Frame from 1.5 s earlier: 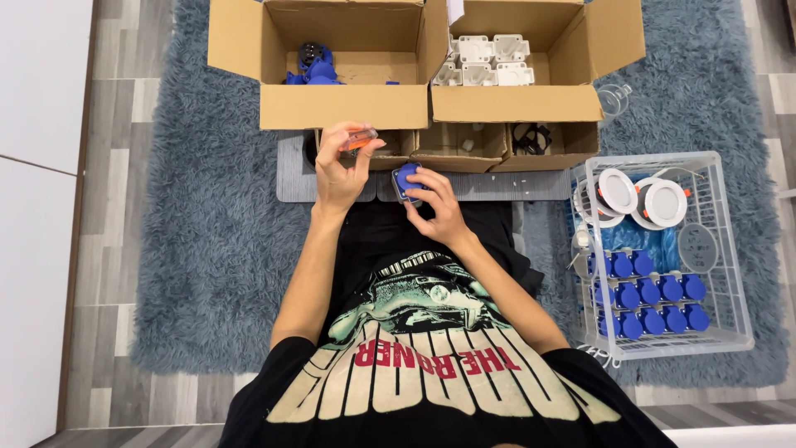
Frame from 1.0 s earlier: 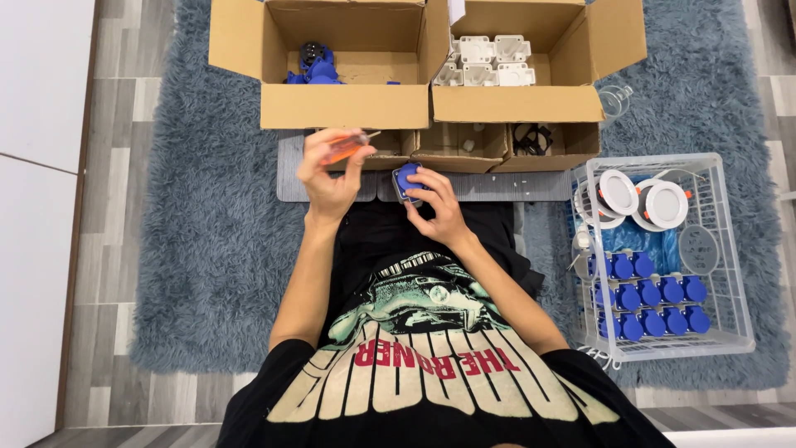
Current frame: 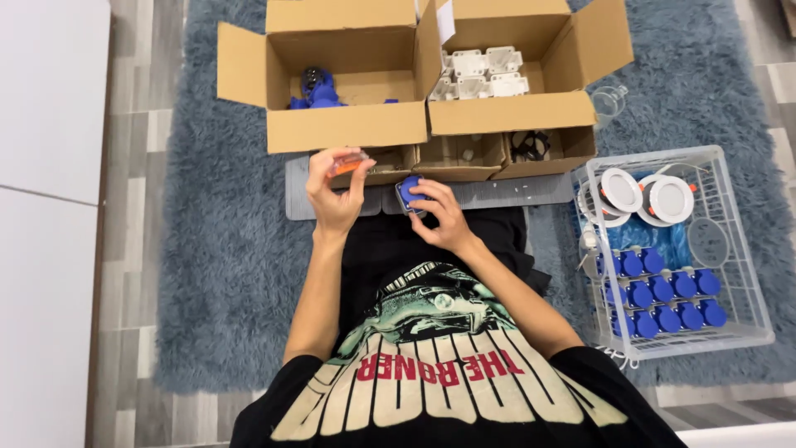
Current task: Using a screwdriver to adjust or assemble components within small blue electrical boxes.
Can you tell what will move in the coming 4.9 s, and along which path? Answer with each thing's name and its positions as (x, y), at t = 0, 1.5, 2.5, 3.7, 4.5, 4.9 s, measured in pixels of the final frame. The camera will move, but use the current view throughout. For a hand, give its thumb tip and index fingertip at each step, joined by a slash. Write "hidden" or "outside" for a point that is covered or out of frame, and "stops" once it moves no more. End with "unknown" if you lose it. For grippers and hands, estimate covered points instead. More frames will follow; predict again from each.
orange-handled screwdriver: (352, 164) (320, 201) (320, 202) (302, 196) (305, 176) (308, 174)
left hand: (372, 161)/(333, 156) (330, 195)/(257, 190) (330, 199)/(254, 189) (322, 196)/(234, 183) (331, 177)/(253, 147) (333, 175)/(258, 144)
right hand: (409, 211)/(409, 202) (437, 197)/(431, 183) (431, 205)/(437, 199) (405, 206)/(412, 189) (415, 209)/(396, 197) (413, 204)/(397, 193)

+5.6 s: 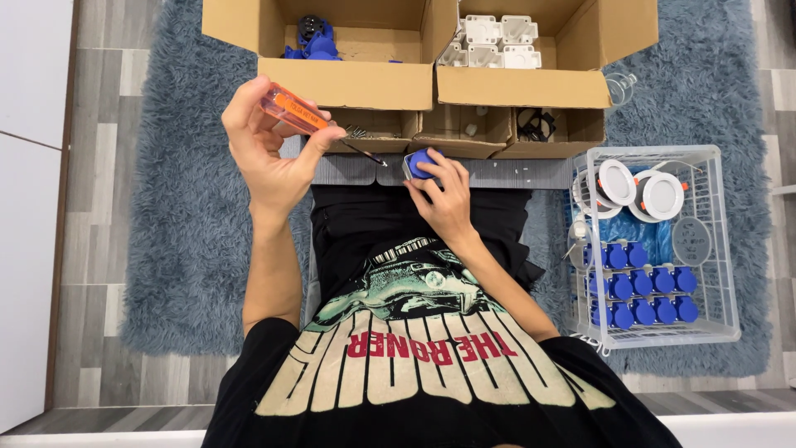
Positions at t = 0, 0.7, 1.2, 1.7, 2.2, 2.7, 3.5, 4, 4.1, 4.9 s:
orange-handled screwdriver: (312, 121) (322, 109) (336, 104) (358, 99) (384, 98) (395, 90) (402, 102) (400, 100) (402, 99) (401, 112)
left hand: (343, 132)/(266, 85) (350, 118)/(275, 65) (364, 117)/(300, 60) (382, 115)/(332, 67) (409, 118)/(365, 60) (411, 103)/(394, 55) (406, 103)/(402, 60) (418, 109)/(408, 63) (413, 106)/(407, 59) (389, 95)/(405, 64)

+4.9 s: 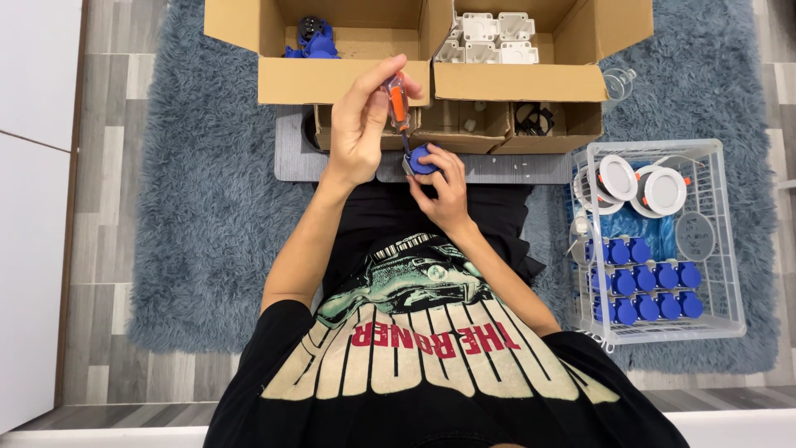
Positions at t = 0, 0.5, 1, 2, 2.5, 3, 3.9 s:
left hand: (387, 94)/(402, 63) (391, 93)/(405, 62) (401, 99)/(405, 63) (414, 114)/(409, 74) (400, 111)/(407, 71) (406, 110)/(405, 74) (390, 99)/(400, 69)

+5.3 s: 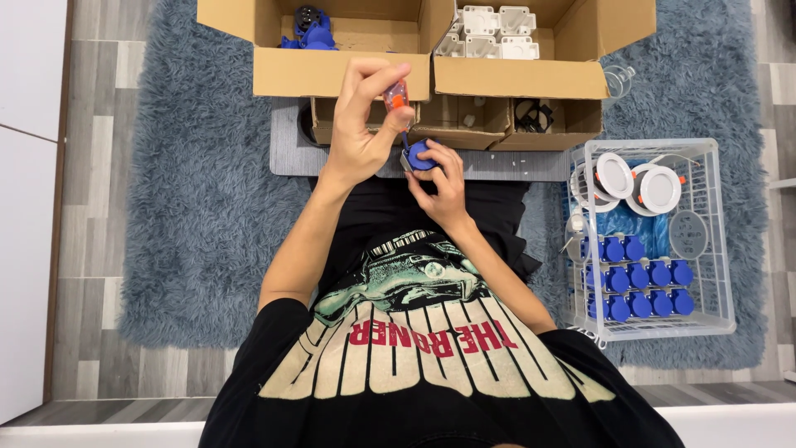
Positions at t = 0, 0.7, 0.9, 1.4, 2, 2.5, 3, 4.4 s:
left hand: (418, 110)/(409, 68) (390, 98)/(401, 65) (405, 107)/(400, 64) (390, 98)/(399, 60) (394, 98)/(398, 61) stops

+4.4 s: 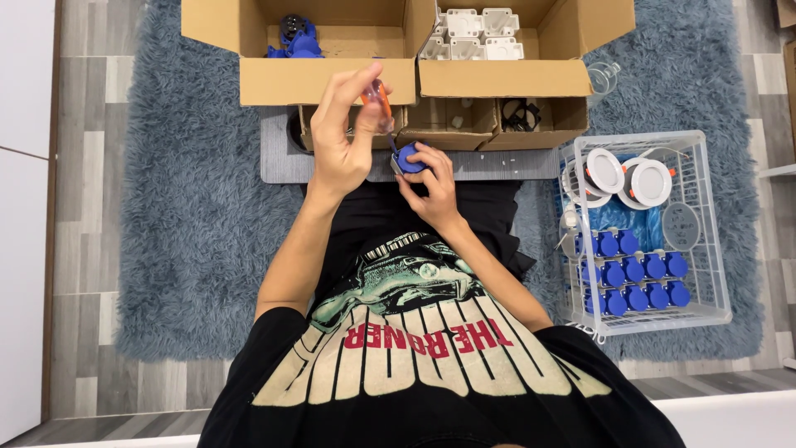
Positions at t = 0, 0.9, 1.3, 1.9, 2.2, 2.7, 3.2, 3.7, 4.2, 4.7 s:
orange-handled screwdriver: (384, 108) (373, 108) (371, 113) (378, 112) (375, 108) (376, 108) (377, 110) (375, 109) (360, 192) (430, 266)
left hand: (380, 102)/(380, 67) (389, 106)/(380, 72) (366, 102)/(376, 68) (379, 109)/(382, 70) (397, 109)/(382, 70) (404, 114)/(384, 76) (406, 119)/(388, 73) (397, 116)/(378, 74) (386, 204)/(371, 170) (433, 275)/(445, 263)
right hand: (400, 177)/(411, 183) (399, 178)/(409, 183) (400, 177)/(410, 183) (400, 177)/(410, 182) (399, 178)/(409, 183) (399, 178)/(410, 184) (399, 178)/(410, 184) (399, 177)/(409, 182) (399, 175)/(409, 175) (403, 179)/(437, 150)

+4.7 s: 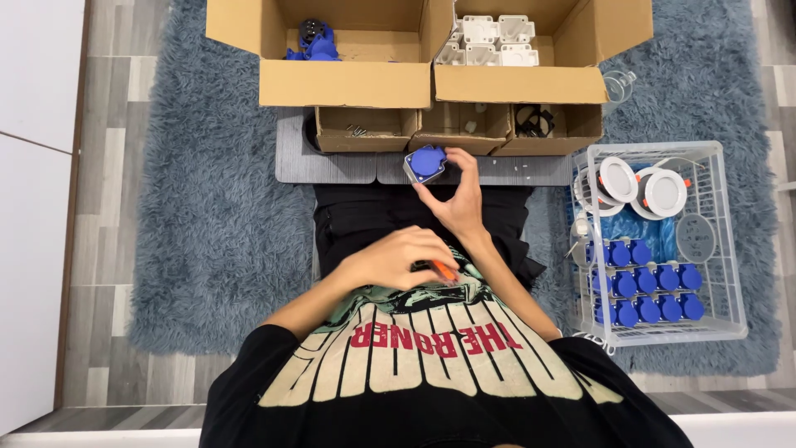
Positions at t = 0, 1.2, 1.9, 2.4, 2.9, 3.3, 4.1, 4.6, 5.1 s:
orange-handled screwdriver: (440, 269) (442, 248) (441, 212) stops
blue and white socket box: (425, 164) (424, 165) (435, 180) (411, 203) stops
left hand: (442, 279)/(454, 267) (435, 252)/(439, 236) (400, 211)/(407, 196) (393, 202)/(407, 176) (400, 205)/(405, 178) (408, 220)/(404, 185) (398, 210)/(404, 181) (410, 222)/(407, 189) (410, 227)/(401, 178)
right hand: (415, 183)/(449, 155) (411, 186)/(443, 145) (432, 191)/(447, 156) (413, 225)/(419, 178) (412, 225)/(415, 183) (409, 235)/(412, 179) (414, 225)/(413, 193) (429, 205)/(420, 177) (421, 220)/(423, 181)

